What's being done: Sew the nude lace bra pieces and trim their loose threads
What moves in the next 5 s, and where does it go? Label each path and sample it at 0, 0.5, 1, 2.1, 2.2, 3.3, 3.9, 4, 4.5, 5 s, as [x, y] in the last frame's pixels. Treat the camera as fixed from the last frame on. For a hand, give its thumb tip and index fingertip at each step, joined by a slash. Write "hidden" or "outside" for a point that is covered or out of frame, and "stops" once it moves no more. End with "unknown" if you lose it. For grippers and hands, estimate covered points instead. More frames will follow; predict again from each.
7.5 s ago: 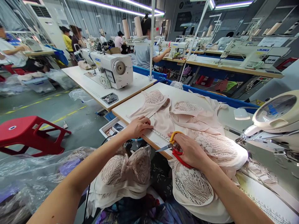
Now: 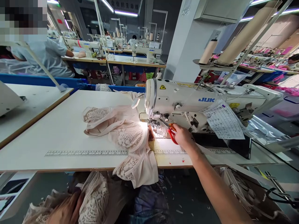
red and yellow scissors: [170, 130] [173, 139] [171, 139] [181, 142] [182, 144] [175, 140] [170, 140] stops
nude lace bra: [89, 199] [90, 203] [90, 203] [87, 207] [88, 208] [99, 208] stops
nude lace bra: [135, 151] [135, 151] [135, 151] [135, 151] [135, 151] [136, 157] [137, 154] [138, 154] stops
left hand: [77, 199]/[82, 194] [77, 203]/[84, 197] [74, 201]/[80, 189] [85, 197]/[91, 186] [87, 196]/[93, 185] [158, 135]/[161, 135] [163, 136]/[161, 136] stops
right hand: [169, 130]/[169, 129] [171, 138]/[173, 142] [171, 137]/[172, 142] [177, 141]/[181, 142] [178, 142]/[182, 142] [174, 140]/[174, 139] [172, 138]/[171, 140] [172, 138]/[171, 140] [170, 141]/[173, 144] [167, 141]/[172, 145]

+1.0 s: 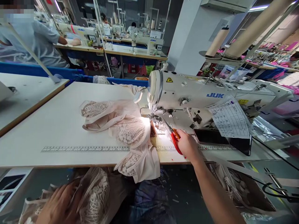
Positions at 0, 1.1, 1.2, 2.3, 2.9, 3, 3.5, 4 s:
red and yellow scissors: [174, 136] [184, 139] [185, 140] [177, 137] [172, 136] stops
nude lace bra: [91, 197] [89, 202] [90, 203] [101, 203] stops
left hand: [75, 195]/[81, 184] [87, 192]/[93, 181] [88, 192]/[94, 181] [161, 132]/[163, 131] [165, 132]/[163, 132] [165, 132]/[164, 132] [162, 132]/[163, 131] [164, 131]/[162, 131]
right hand: [173, 134]/[174, 138] [180, 138]/[184, 139] [181, 139]/[185, 139] [176, 136]/[177, 135] [174, 135]/[173, 136] [174, 134]/[173, 137] [172, 137]/[175, 141] [170, 137]/[174, 142]

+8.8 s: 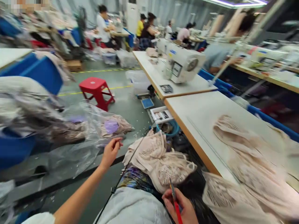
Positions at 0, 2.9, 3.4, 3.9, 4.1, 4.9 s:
nude lace bra: [161, 163] [161, 163] [173, 179] [187, 200] [195, 209] outside

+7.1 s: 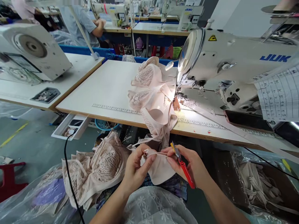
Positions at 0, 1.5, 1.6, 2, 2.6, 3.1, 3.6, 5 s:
red and yellow scissors: [181, 163] [180, 171] [184, 169] [201, 166] [214, 169] [223, 188] [213, 199] [184, 180]
nude lace bra: [159, 164] [161, 172] [161, 173] [165, 162] [164, 160] [174, 184] [175, 190] [164, 186]
left hand: [153, 155]/[153, 157] [165, 164]/[174, 165] [170, 163]/[174, 167] [176, 151]/[170, 155] [177, 156]/[173, 157] [192, 177]/[181, 174] [190, 183]/[176, 176] [162, 183]/[164, 173]
right hand: [166, 160]/[171, 161] [185, 166]/[185, 170] [185, 166]/[186, 170] [179, 157]/[184, 154] [184, 160]/[188, 162] [191, 178]/[198, 176] [195, 188]/[202, 189] [174, 170]/[174, 168]

